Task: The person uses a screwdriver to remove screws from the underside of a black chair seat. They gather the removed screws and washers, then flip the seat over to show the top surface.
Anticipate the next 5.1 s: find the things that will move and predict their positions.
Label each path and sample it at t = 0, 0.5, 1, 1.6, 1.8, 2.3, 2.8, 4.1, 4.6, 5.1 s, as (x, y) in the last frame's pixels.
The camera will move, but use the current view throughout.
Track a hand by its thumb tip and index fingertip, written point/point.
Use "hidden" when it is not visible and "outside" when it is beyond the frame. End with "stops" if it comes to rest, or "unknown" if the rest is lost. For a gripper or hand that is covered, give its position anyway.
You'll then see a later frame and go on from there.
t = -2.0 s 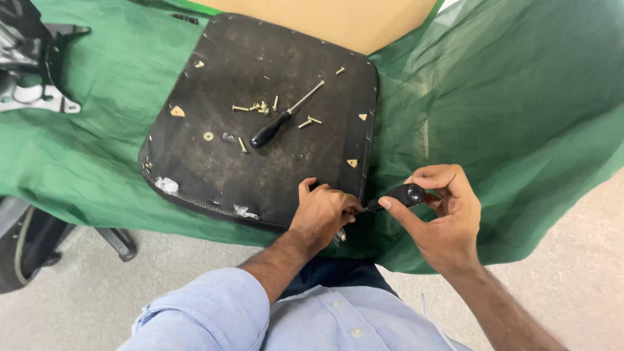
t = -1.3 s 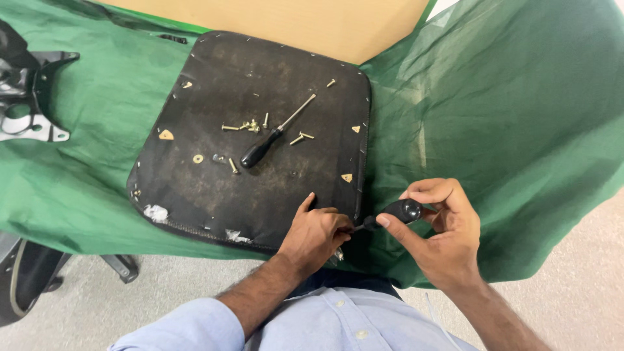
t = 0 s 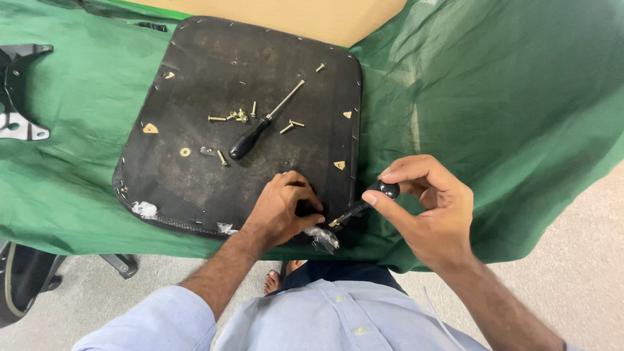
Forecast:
left hand: (319, 222)/(317, 209) (299, 216)/(291, 196) stops
right hand: (371, 199)/(388, 182) (377, 193)/(396, 175) (368, 197)/(386, 176) (365, 195)/(384, 177) (371, 198)/(375, 176) (371, 197)/(388, 176) (371, 198)/(381, 173) (371, 198)/(378, 175) (367, 196)/(383, 181) (370, 200)/(384, 185)

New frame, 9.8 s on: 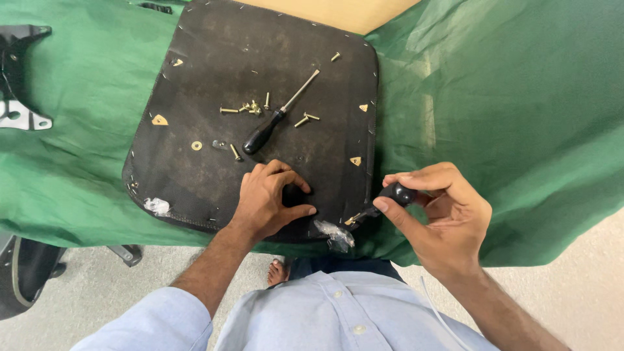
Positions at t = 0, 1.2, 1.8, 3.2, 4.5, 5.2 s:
right hand: (384, 203)/(402, 183) (375, 202)/(390, 181) (391, 196)/(410, 178) (391, 202)/(406, 183) (399, 199)/(402, 172) (386, 196)/(399, 177)

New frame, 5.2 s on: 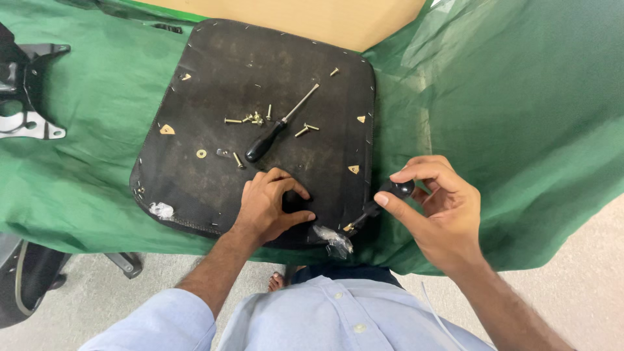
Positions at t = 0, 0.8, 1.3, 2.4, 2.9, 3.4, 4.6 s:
left hand: (311, 220)/(303, 199) (311, 220)/(302, 200) (311, 220)/(303, 201) (311, 220)/(303, 201) (313, 215)/(301, 203) (347, 236)/(349, 221) (351, 231)/(348, 226)
right hand: (382, 200)/(394, 182) (396, 196)/(399, 178) (389, 201)/(402, 190) (386, 207)/(402, 185) (386, 210)/(405, 190) (381, 199)/(401, 175) (389, 198)/(398, 179)

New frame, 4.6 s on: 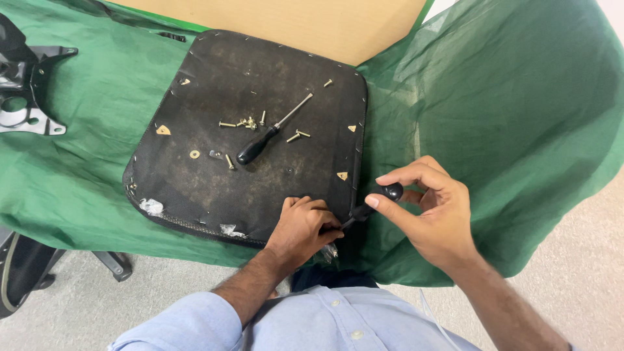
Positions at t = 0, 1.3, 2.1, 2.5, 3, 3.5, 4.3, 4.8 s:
left hand: (339, 236)/(336, 231) (341, 236)/(337, 232) (340, 236)/(337, 231) (340, 238)/(337, 232) (339, 238)/(336, 232) (340, 236)/(336, 230) (285, 218)/(275, 182) (280, 214)/(269, 175)
right hand: (372, 201)/(380, 183) (376, 165)/(377, 192) (406, 166)/(384, 175) (367, 167)/(362, 188) (393, 147)/(385, 202) (365, 176)/(379, 169) (382, 173)/(371, 169) (370, 180)/(362, 160)

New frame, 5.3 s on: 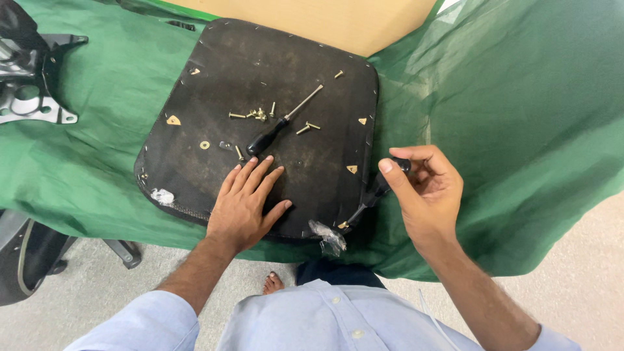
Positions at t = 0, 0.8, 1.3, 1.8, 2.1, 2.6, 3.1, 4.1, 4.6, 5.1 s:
left hand: (288, 204)/(278, 167) (286, 205)/(277, 167) (286, 204)/(276, 167) (286, 204)/(277, 168) (286, 204)/(277, 167) (286, 204)/(277, 168) (287, 204)/(276, 168) (333, 239)/(335, 208) (331, 241)/(335, 226) (301, 226)/(297, 199)
right hand: (386, 166)/(393, 156) (402, 163)/(396, 168) (416, 156)/(398, 149) (420, 148)/(390, 160) (417, 150)/(387, 154) (404, 167)/(403, 170) (396, 163)/(393, 151) (388, 163)/(378, 153) (411, 162)/(399, 151) (382, 168)/(388, 156)

